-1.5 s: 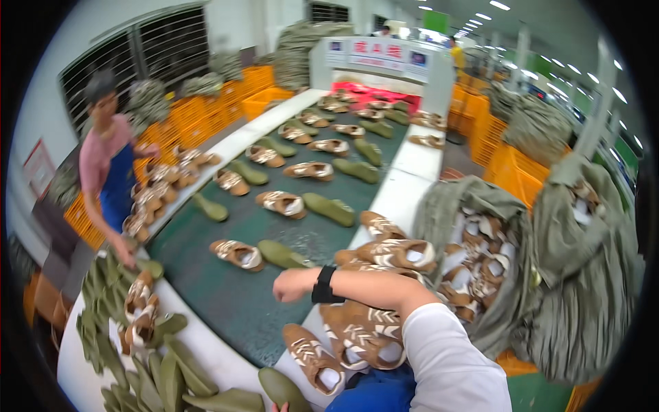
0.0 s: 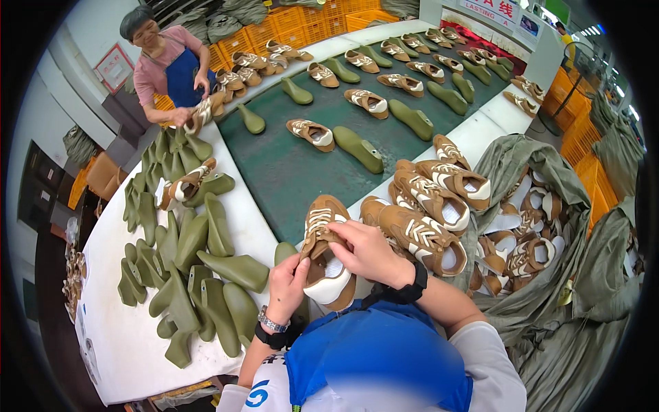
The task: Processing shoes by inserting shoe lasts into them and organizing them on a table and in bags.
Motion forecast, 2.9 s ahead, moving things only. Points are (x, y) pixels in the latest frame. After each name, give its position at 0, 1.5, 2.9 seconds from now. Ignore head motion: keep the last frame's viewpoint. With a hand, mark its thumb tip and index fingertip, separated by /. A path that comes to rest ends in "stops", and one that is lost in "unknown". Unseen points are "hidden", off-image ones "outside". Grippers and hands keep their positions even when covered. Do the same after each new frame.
brown sneaker with white stripes: (327, 252) (259, 192) (259, 167)
green shoe last: (287, 263) (287, 263) (295, 276)
left hand: (307, 261)/(307, 257) (276, 219)/(271, 212) (298, 310)/(286, 286)
right hand: (334, 248)/(329, 224) (392, 260)/(389, 252) (415, 252)/(413, 243)

